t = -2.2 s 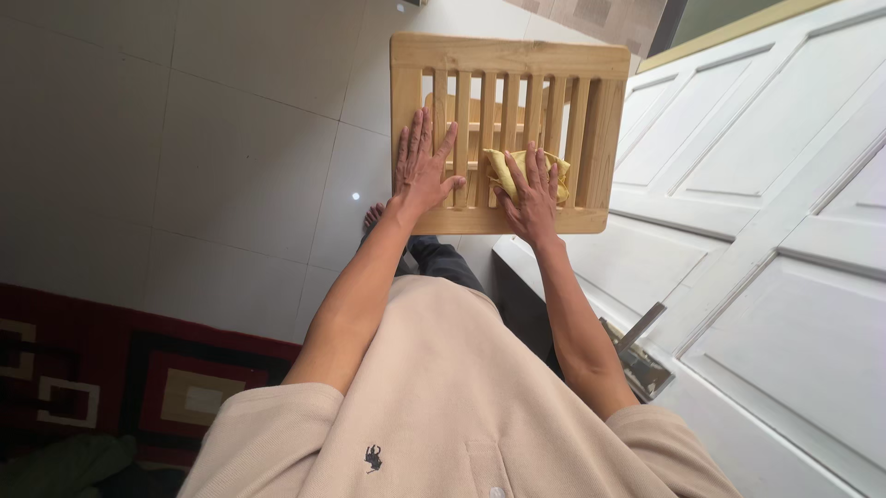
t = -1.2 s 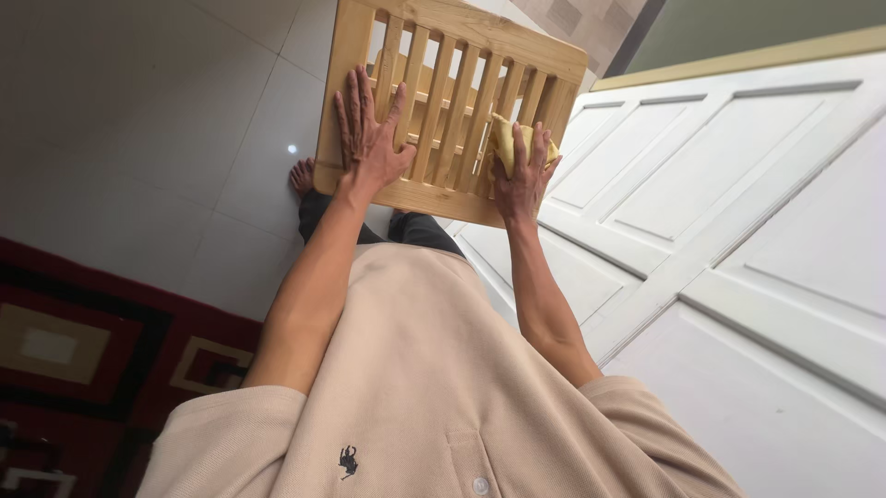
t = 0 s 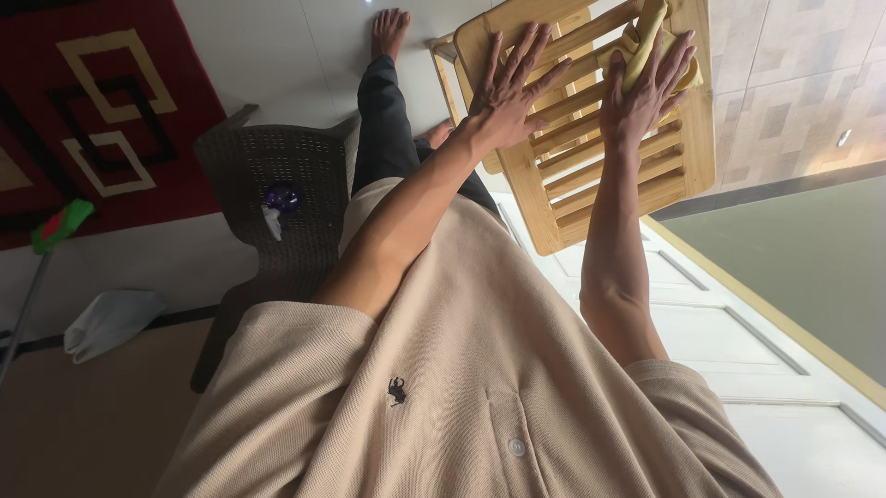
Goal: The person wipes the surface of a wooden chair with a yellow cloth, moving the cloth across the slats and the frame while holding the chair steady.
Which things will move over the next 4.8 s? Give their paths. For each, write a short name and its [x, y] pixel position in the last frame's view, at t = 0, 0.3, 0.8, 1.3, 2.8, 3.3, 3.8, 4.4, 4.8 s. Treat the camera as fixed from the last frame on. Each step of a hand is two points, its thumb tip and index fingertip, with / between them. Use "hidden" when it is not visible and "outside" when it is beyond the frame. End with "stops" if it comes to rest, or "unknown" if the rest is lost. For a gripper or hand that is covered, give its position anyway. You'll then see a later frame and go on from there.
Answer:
yellow cloth: [648, 53] [614, 88] [567, 119] [633, 88] [609, 174] [615, 156] [622, 137] [551, 171] [563, 176]
left hand: [551, 127]/[571, 54] [545, 122]/[564, 54] [544, 126]/[564, 61] [533, 116]/[560, 57] [541, 96]/[589, 87] [558, 99]/[574, 86] [561, 98]/[582, 82] [561, 103]/[587, 88] [560, 100]/[590, 86]
right hand: [616, 52]/[661, 24] [576, 84]/[620, 58] [550, 125]/[582, 108] [619, 83]/[653, 73] [587, 145]/[629, 150] unknown

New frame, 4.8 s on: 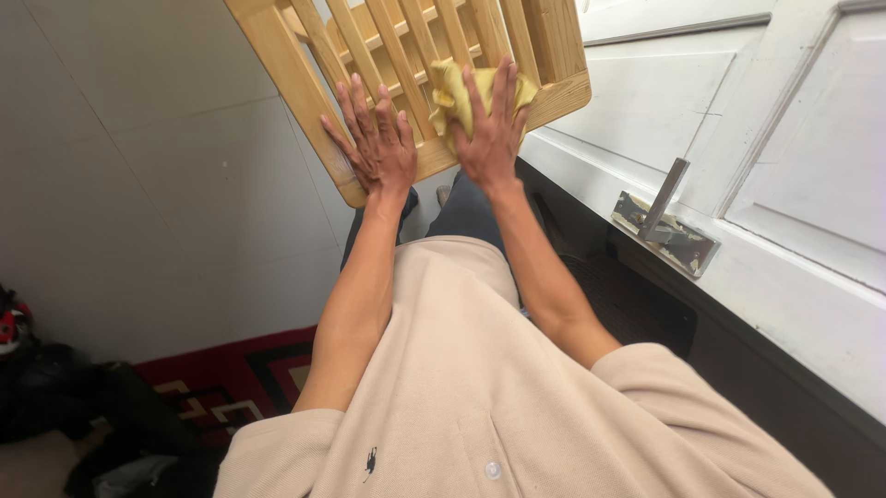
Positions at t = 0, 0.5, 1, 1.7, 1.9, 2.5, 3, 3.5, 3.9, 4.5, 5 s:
yellow cloth: [480, 97] [467, 58] [453, 20] [482, 49] [484, 64] [486, 86] outside [475, 45] [488, 108] [546, 6] outside
left hand: [401, 116]/[385, 89] [402, 114]/[386, 89] [414, 126]/[391, 90] [412, 132]/[392, 95] [415, 133]/[390, 96] [424, 121]/[411, 79] [426, 119]/[414, 78] [423, 116]/[412, 77] [421, 110]/[408, 69] [428, 117]/[413, 76] [430, 122]/[416, 79]

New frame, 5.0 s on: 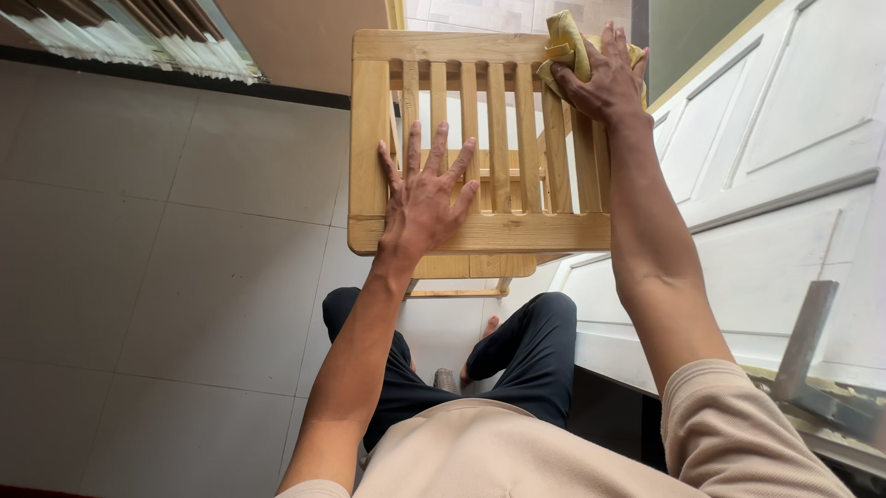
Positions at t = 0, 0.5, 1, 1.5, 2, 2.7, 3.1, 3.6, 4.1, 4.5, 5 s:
yellow cloth: [591, 62] [486, 108] [508, 193] [575, 163] [556, 98] [527, 181] [616, 165] [582, 86] [544, 150] [549, 194] [528, 119]
left hand: [474, 184]/[473, 141] [450, 178]/[444, 139] [452, 189]/[445, 157] [449, 179]/[453, 145] [455, 183]/[474, 141] stops
right hand: [551, 71]/[575, 38] [456, 127]/[459, 94] [471, 219]/[478, 168] [540, 179]/[560, 137] [514, 100]/[534, 62] [486, 206]/[492, 157] [578, 172]/[604, 133] [541, 85]/[559, 54] [501, 172]/[513, 122] [505, 222]/[513, 166] [488, 126]/[501, 81]

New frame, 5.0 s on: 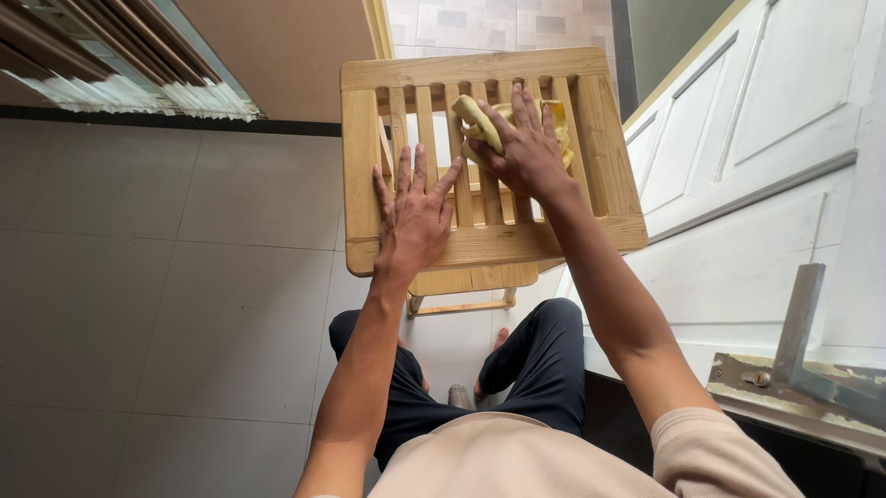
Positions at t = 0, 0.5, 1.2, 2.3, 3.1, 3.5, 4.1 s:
yellow cloth: [511, 134] [500, 95] [513, 181] [508, 126] [498, 104] [503, 133] [515, 218]
left hand: [447, 199]/[461, 159] [447, 197]/[460, 159] [446, 196]/[458, 158] [450, 204]/[464, 165] [446, 210]/[462, 171] [444, 206]/[460, 168] [442, 200]/[440, 159]
right hand: [473, 144]/[482, 101] [460, 103]/[474, 63] [473, 203]/[485, 155] [468, 141]/[482, 97] [461, 119]/[475, 78] [466, 153]/[477, 107] [471, 245]/[482, 192]

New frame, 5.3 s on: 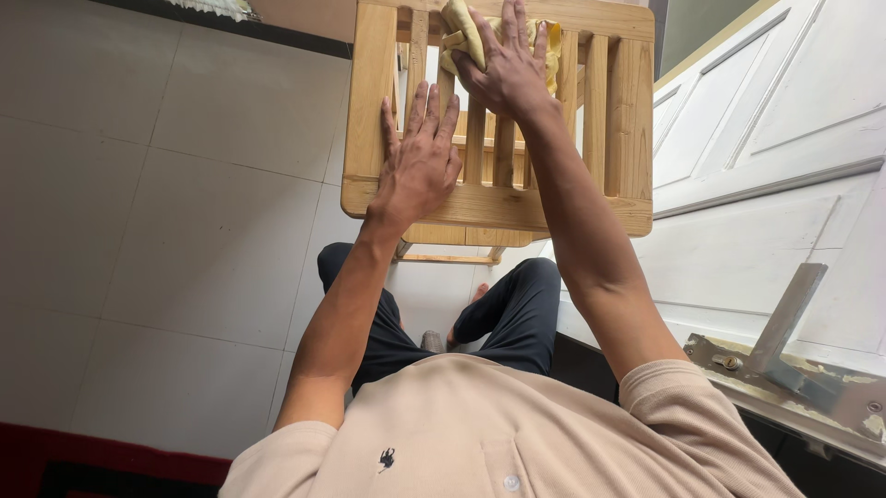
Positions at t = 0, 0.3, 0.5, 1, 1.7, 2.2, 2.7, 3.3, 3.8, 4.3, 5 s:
yellow cloth: [500, 44] [501, 35] [500, 34] [499, 69] [498, 131] [496, 125] [487, 99] [458, 25] [461, 46] [471, 141] [603, 155]
left hand: [452, 149]/[452, 95] [455, 155]/[456, 98] [454, 153]/[455, 97] [454, 144]/[450, 105] [452, 153]/[443, 107] [393, 139]/[352, 73] [396, 155]/[355, 86] [400, 162]/[359, 88] [402, 144]/[357, 87] [404, 144]/[357, 83] [531, 129]/[521, 82]
right hand: [457, 58]/[477, 9] [455, 46]/outside [454, 43]/outside [458, 88]/[474, 34] [462, 149]/[480, 94] [453, 148]/[470, 88] [433, 111]/[449, 62] [397, 21]/[425, 18] [404, 51]/[428, 52] [423, 162]/[427, 101] [551, 156]/[581, 109]

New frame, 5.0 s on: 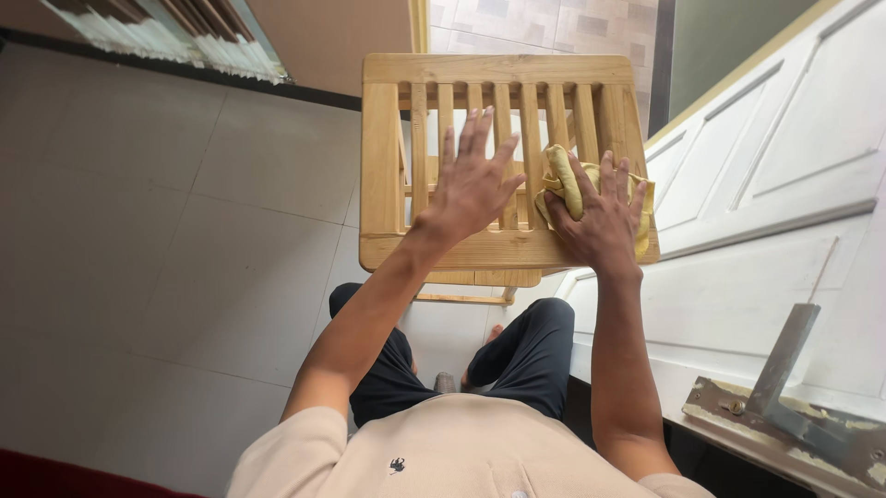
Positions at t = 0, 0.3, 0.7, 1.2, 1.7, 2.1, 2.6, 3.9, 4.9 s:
yellow cloth: [592, 198] [590, 207] [590, 197] [603, 134] [606, 96] [604, 98] [600, 120] [589, 216] [581, 152]
left hand: [522, 175]/[512, 133] [545, 160]/[550, 122] [544, 165]/[550, 143] [548, 168]/[553, 155] [546, 171]/[553, 159] [544, 162]/[551, 133] [538, 156]/[539, 116] [488, 170]/[482, 124] [463, 195]/[459, 138]
right hand: [543, 199]/[570, 156] [539, 204]/[571, 162] [546, 185]/[572, 149] [564, 118]/[594, 94] [567, 84]/[598, 55] [565, 90]/[597, 58] [559, 113]/[591, 80] [540, 210]/[574, 168] [539, 130]/[588, 112]

